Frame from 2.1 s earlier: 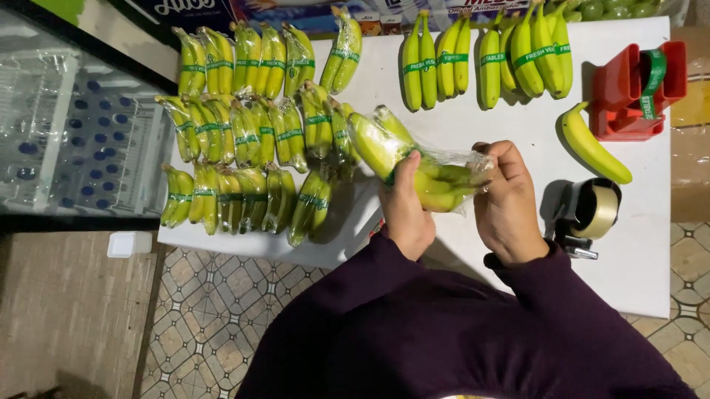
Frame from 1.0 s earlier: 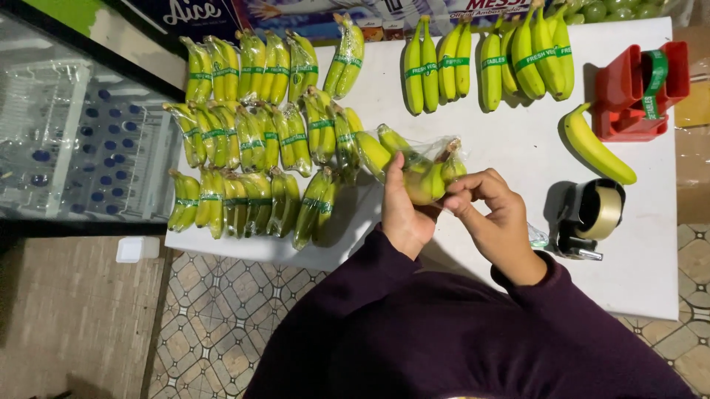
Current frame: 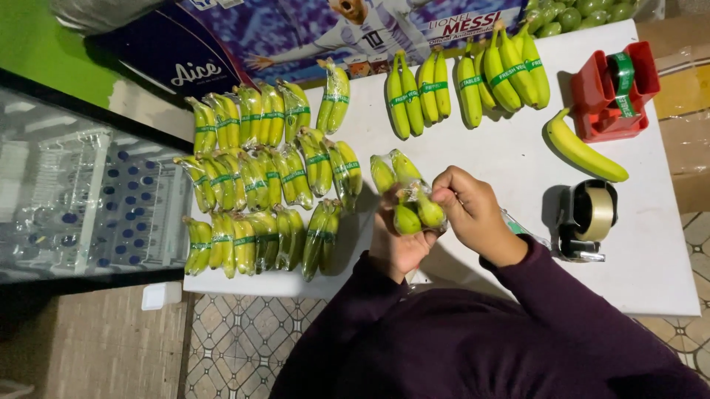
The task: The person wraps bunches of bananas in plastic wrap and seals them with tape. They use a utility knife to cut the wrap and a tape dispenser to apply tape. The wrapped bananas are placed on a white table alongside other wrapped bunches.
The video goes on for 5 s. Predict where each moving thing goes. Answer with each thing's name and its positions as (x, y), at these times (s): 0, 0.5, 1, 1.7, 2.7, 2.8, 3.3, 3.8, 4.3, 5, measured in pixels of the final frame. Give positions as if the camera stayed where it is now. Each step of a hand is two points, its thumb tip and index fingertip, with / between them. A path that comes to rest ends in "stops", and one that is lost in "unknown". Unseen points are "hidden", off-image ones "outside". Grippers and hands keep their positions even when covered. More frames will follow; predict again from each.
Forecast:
plastic-wrapped banana pair with green band: (406, 196) (405, 195) (417, 204) (430, 216) (434, 221) (433, 220) (436, 220) (441, 219) stops
black tape dispenser with clear tape: (588, 218) (588, 218) (588, 218) (588, 218) (575, 240) (572, 236) (572, 234) (579, 232) stops
left hand: (394, 183)/(415, 194) (395, 193)/(417, 198) (420, 192)/(435, 197) (424, 204)/(445, 215) (426, 211)/(452, 228) (426, 211)/(453, 227) (429, 211)/(452, 224) (468, 263)/(455, 227) (435, 208)/(466, 209) (442, 209)/(463, 213)
right hand: (435, 189)/(437, 198) (429, 215)/(440, 215) (449, 211)/(439, 160) (602, 249)/(591, 251) (611, 259)/(621, 270) (617, 263)/(626, 274) (621, 266)/(623, 276) (652, 246)/(644, 249) (483, 244)/(492, 248) (474, 249)/(508, 248)

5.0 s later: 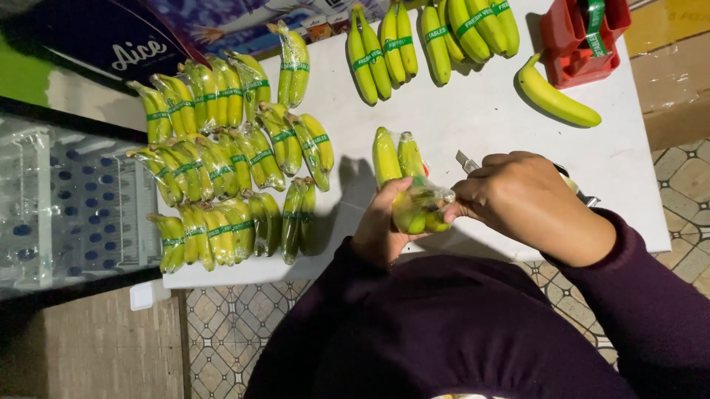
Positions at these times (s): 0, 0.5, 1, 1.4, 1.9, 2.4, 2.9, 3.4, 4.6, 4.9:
plastic-wrapped banana pair with green band: (410, 186) (456, 224) (432, 186) (377, 174) (362, 187) (356, 197) (366, 199) (322, 179) (265, 164) (264, 163)
black tape dispenser with clear tape: (568, 184) (568, 184) (568, 184) (568, 184) (568, 184) (568, 184) (568, 184) (568, 184) (568, 184) (543, 193)
plastic wrap roll with red labels: (421, 171) (421, 171) (421, 171) (421, 171) (421, 171) (421, 171) (421, 171) (421, 171) (421, 171) (354, 202)
left hand: (408, 178)/(431, 180) (454, 207)/(473, 231) (419, 190)/(418, 200) (318, 195)/(324, 180) (211, 260)/(273, 206) (273, 216)/(297, 202) (277, 201)/(298, 196) (238, 177)/(271, 177) (269, 189)/(241, 163) (369, 240)/(345, 191)
right hand: (444, 216)/(479, 211) (448, 238)/(444, 207) (430, 217)/(413, 201) (366, 195)/(371, 159) (313, 195)/(315, 172) (310, 191)/(315, 168) (334, 192)/(334, 161) (326, 199)/(329, 174) (384, 198)/(419, 193) (490, 188)/(483, 166)

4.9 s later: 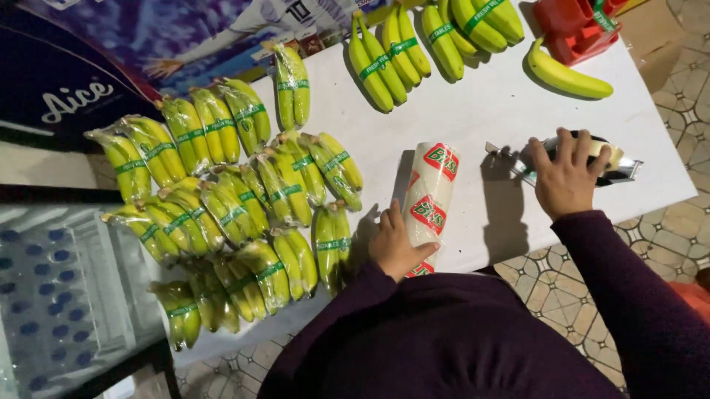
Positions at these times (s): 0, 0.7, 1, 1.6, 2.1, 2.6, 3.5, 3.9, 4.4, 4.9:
banana pair with green band: (375, 67) (375, 67) (375, 67) (375, 67) (375, 67) (375, 67) (375, 67) (375, 67) (364, 62) (376, 126)
black tape dispenser with clear tape: (588, 162) (615, 145) stops
plastic wrap roll with red labels: (428, 208) (459, 207) (459, 201) (459, 202) (459, 209) (457, 210) (456, 225) (451, 222) (448, 216) (449, 209)
green and clear utility knife: (515, 166) (515, 166) (515, 166) (536, 152) stops
left hand: (439, 246)/(392, 201) (438, 218)/(440, 186) (432, 242)/(426, 220) (424, 219)/(421, 221) (405, 213)/(411, 217) (406, 212)/(411, 216) (478, 238)/(470, 219) (476, 241)/(486, 231) (455, 226)/(462, 220) (469, 229)/(480, 211)
right hand: (548, 166)/(538, 145) (539, 153)/(529, 134) (514, 174)/(515, 152) (537, 173)/(540, 146) (491, 195)/(483, 172) (477, 182)/(477, 184) (495, 218)/(496, 221) (453, 159)/(449, 153) (361, 92)/(364, 60) (411, 136)/(404, 116)

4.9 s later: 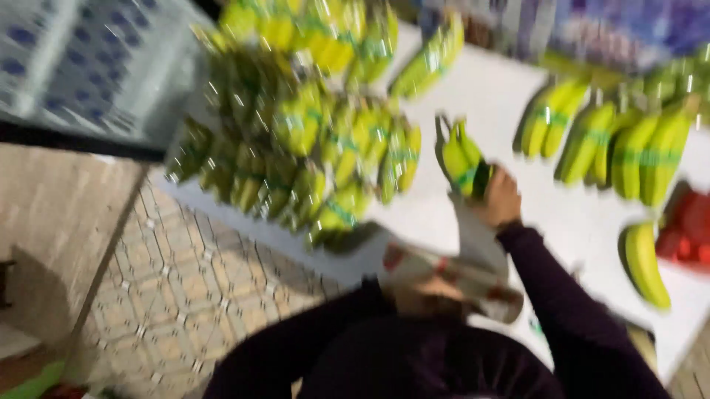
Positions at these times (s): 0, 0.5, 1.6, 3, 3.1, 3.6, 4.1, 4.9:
banana pair with green band: (464, 164) (455, 288) (441, 311) (442, 323) (441, 329) (444, 324) (442, 319) (438, 325)
plastic wrap roll with red labels: (453, 284) (447, 306) (430, 325) stops
left hand: (453, 318)/(474, 314) (468, 354)/(489, 355) (442, 263)/(433, 259) (441, 274)/(451, 272) (446, 278)/(456, 277) (451, 285)/(451, 285) (416, 306)/(407, 299) (399, 259)/(395, 266)
right hand: (481, 199)/(492, 179) (459, 314)/(454, 262) (475, 298)/(479, 289) (519, 292)/(519, 294) (506, 296)/(506, 295) (494, 282)/(498, 289) (498, 292)/(500, 297) (483, 300)/(489, 304)

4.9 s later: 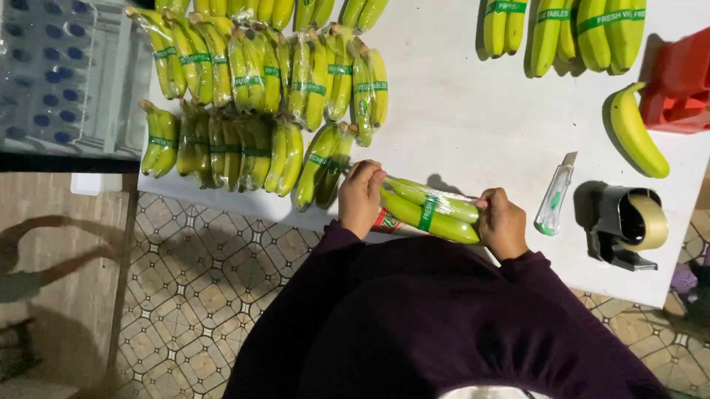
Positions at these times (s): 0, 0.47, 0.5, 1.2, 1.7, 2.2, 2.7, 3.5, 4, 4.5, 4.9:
banana pair with green band: (429, 211) (430, 219) (430, 219) (429, 218) (424, 212) (419, 204) (442, 210) (447, 220) (447, 218) (463, 216) (460, 189)
left hand: (382, 171)/(380, 179) (377, 172)/(376, 187) (379, 172)/(377, 186) (395, 181)/(386, 195) (387, 187)/(387, 199) (394, 183)/(380, 192) (386, 189)/(388, 204) (378, 167)/(383, 175) (436, 228)/(428, 178) (447, 232)/(476, 190) (450, 213)/(468, 165)
right hand: (478, 200)/(484, 202) (489, 194)/(490, 200) (489, 193)/(489, 200) (479, 201)/(476, 198) (450, 240)/(448, 207) (455, 236)/(443, 185) (483, 242)/(448, 210) (489, 239)/(469, 230) (480, 234)/(475, 240) (541, 189)/(542, 178) (565, 205)/(580, 184)

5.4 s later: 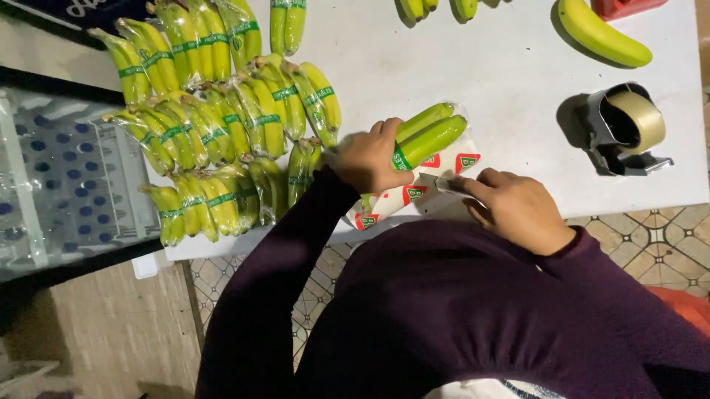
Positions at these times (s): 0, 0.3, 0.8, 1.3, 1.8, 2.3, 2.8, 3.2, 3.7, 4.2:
banana pair with green band: (408, 150) (405, 152) (404, 154) (399, 154) (396, 150) (368, 132) (345, 135) (328, 133) (283, 127) (249, 121)
green and clear utility knife: (455, 186) (470, 164) (455, 161) (472, 136) (533, 97) (437, 209) (432, 181) (405, 184) (388, 232) (380, 222)
left hand: (421, 177)/(398, 131) (421, 179)/(395, 133) (419, 179)/(393, 131) (409, 180)/(390, 137) (405, 177)/(388, 131) (384, 156)/(351, 109) (364, 157)/(324, 114) (348, 152)/(300, 110) (307, 143)/(272, 111) (272, 137)/(218, 95)
right hand: (471, 202)/(460, 186) (479, 179)/(473, 163) (470, 178)/(463, 163) (483, 157)/(468, 135) (535, 117)/(527, 96) (439, 197)/(423, 200) (424, 179)/(412, 182) (398, 186)/(386, 189) (371, 221)/(368, 232) (362, 221)/(359, 230)

